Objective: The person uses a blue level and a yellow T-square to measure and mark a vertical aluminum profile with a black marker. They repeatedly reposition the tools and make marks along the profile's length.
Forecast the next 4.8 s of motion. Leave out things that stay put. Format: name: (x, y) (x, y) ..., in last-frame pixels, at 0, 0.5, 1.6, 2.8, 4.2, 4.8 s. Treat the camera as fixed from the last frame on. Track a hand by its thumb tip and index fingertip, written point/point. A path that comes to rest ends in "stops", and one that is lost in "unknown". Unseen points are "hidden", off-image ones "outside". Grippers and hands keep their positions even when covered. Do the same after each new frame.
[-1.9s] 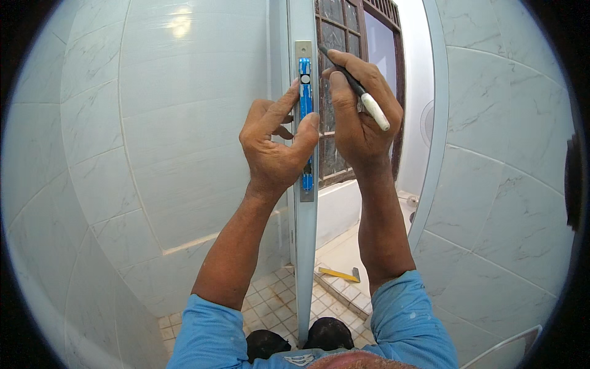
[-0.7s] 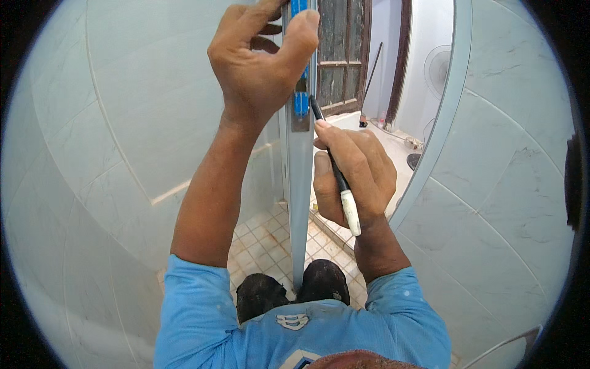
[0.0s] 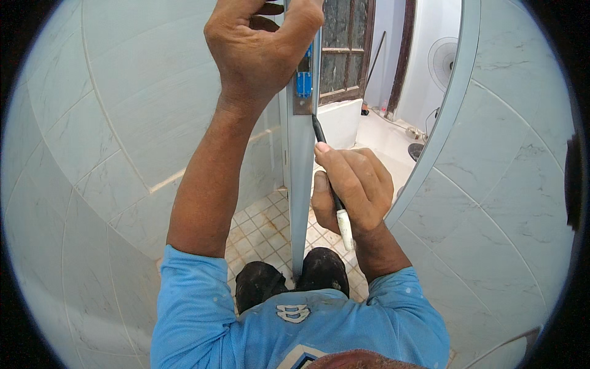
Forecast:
black marker with white cap: (335, 192) (306, 177) outside hidden hidden hidden
blue level with metal plate: (304, 32) (305, 28) (302, 4) (299, 2) (363, 301) (374, 301)
pale blue aluminum-framed door: (301, 127) (301, 127) (301, 127) (301, 127) (290, 155) (272, 163)
left hand: outside outside (316, 11)/outside (311, 11)/outside (306, 173)/(261, 115) (293, 167)/(269, 127)
right hand: (318, 172)/(321, 146) (290, 174)/(288, 150) unknown

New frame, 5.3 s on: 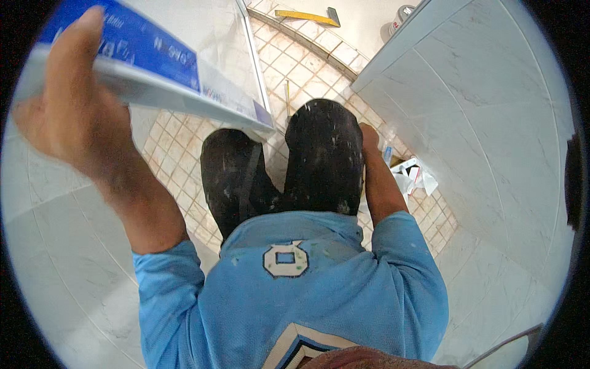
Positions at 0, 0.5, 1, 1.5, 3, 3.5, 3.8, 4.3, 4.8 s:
black marker with white cap: hidden (293, 34) (300, 30) outside hidden hidden hidden hidden hidden
yellow try square with black handle: (310, 17) (310, 17) outside hidden hidden hidden hidden hidden hidden
pale blue aluminum-framed door: (138, 78) (141, 112) (75, 77) hidden hidden hidden hidden hidden hidden
left hand: (97, 35)/(80, 20) (49, 177)/(28, 177) (122, 110)/(82, 99) unknown
right hand: (353, 127)/(357, 130) (288, 20)/(285, 22) (290, 4)/outside (262, 23)/outside unknown

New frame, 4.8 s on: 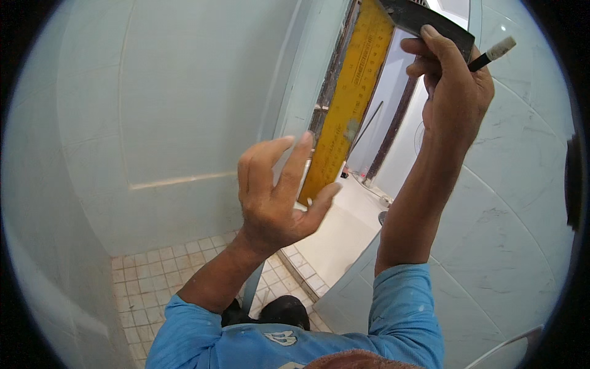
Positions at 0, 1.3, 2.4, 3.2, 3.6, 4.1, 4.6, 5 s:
black marker with white cap: (478, 64) (382, 166) (350, 157) (350, 170) (344, 168) (374, 198) (345, 204) (316, 211)
yellow try square with black handle: (351, 96) (299, 55) (307, 64) (317, 61) (317, 59) (317, 64) (316, 70) (316, 70)
left hand: (324, 179)/(307, 133) (303, 32)/(296, 29) (317, 29)/(307, 25) (331, 32)/(319, 30) (326, 34)/(316, 35) stops
right hand: (428, 30)/(425, 30) (353, 138)/(344, 153) (322, 135)/(313, 144) (312, 158)/(315, 152) (305, 160)/(309, 154) (387, 176)/(354, 157) (317, 176)/(341, 168) (309, 191)/(316, 172)

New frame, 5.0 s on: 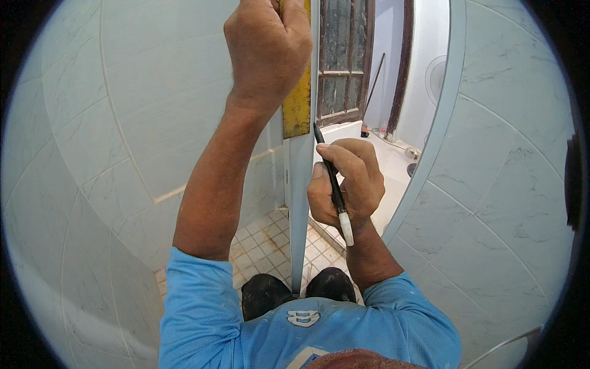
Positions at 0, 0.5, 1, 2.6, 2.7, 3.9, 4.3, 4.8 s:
black marker with white cap: (335, 186) (334, 188) (333, 185) (356, 6) (356, 6) (354, 135) (351, 152) (340, 138)
left hand: outside/(286, 1) outside/(286, 1) outside/(290, 0) (303, 0)/(294, 4) (304, 1)/(295, 5) outside/(289, 0) outside outside
right hand: (324, 167)/(325, 147) (319, 169)/(322, 147) (318, 166)/(321, 145) outside outside (344, 117)/(351, 95) (341, 133)/(343, 113) (324, 119)/(333, 99)

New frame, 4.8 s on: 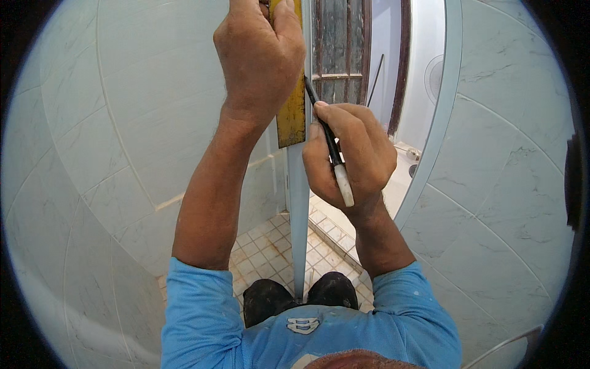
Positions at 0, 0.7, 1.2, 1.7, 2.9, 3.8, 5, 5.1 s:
black marker with white cap: (332, 146) (326, 193) (324, 108) (356, 5) (378, 126) outside outside outside
yellow try square with black handle: (291, 49) (292, 52) (286, 38) (284, 35) (249, 54) (342, 10) (296, 47) (295, 47)
left hand: (279, 3)/(275, 7) outside/(280, 3) (284, 5)/(276, 9) (282, 6)/(274, 9) (238, 18)/(235, 18) (345, 103)/(344, 62) (319, 149)/(287, 114) (318, 151)/(288, 115)
right hand: (316, 127)/(323, 107) (314, 179)/(319, 158) (308, 90)/(317, 71) outside (369, 104)/(362, 85) outside outside outside

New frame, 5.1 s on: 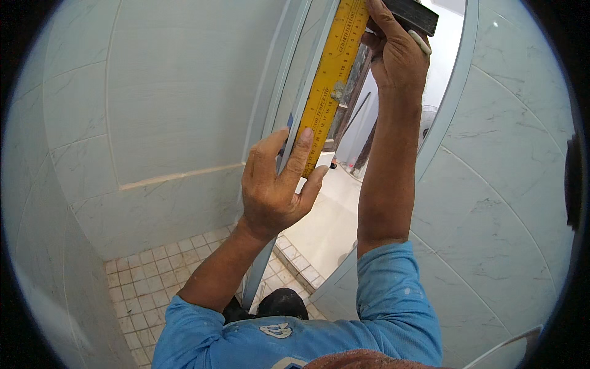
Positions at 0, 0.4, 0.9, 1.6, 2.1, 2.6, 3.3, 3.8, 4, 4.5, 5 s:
black marker with white cap: (415, 37) (413, 37) (410, 39) (417, 42) (418, 41) (413, 43) (417, 43) (417, 42) (419, 46) (413, 42) (365, 168)
yellow try square with black handle: (333, 72) (332, 72) (331, 67) (334, 75) (336, 73) (334, 69) (337, 71) (335, 75) (338, 77) (326, 75) (359, 90)
pale blue aluminum-framed door: (288, 164) (288, 164) (288, 164) (288, 164) (288, 164) (288, 164) (288, 164) (288, 164) (288, 164) (280, 182) (306, 185)
left hand: (318, 170)/(307, 131) (314, 168)/(306, 130) (309, 167)/(302, 139) (318, 173)/(312, 146) (322, 177)/(314, 147) (310, 172)/(311, 146) (320, 178)/(313, 147) (316, 75)/(347, 33) outside outside (395, 8)/(409, 8)
right hand: (375, 3)/outside (373, 0)/outside (374, 4)/outside (377, 7)/outside (379, 5)/outside (377, 16)/(377, 11) (379, 5)/(375, 3) (378, 5)/(378, 2) (382, 7)/(381, 4) (373, 2)/outside (350, 141)/(351, 142)

